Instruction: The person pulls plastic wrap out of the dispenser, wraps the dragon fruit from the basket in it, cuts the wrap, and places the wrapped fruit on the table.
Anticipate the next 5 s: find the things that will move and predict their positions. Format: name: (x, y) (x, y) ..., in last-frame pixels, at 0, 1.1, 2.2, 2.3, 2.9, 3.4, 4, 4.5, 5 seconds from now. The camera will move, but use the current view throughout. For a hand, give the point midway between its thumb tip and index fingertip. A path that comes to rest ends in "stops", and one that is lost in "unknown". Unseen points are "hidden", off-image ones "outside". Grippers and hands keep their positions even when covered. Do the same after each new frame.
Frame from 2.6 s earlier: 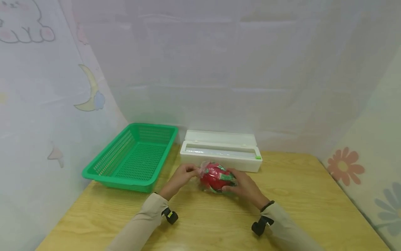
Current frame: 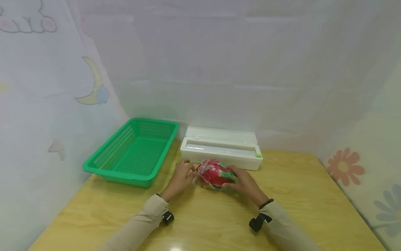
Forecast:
left hand: (200, 175) (199, 169) (198, 160) (200, 161) (204, 162) (197, 165) (201, 166) (202, 164) (200, 160)
right hand: (228, 177) (228, 177) (228, 177) (228, 177) (228, 177) (227, 176) (228, 176) (230, 168) (231, 169)

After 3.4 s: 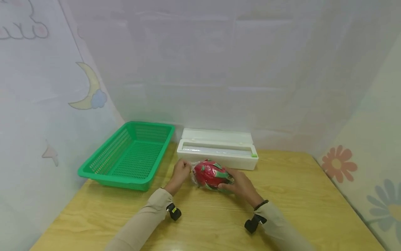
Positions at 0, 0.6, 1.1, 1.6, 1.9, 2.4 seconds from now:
left hand: (194, 166) (198, 167) (199, 165) (196, 161) (205, 161) (201, 164)
right hand: (224, 177) (224, 176) (227, 169) stops

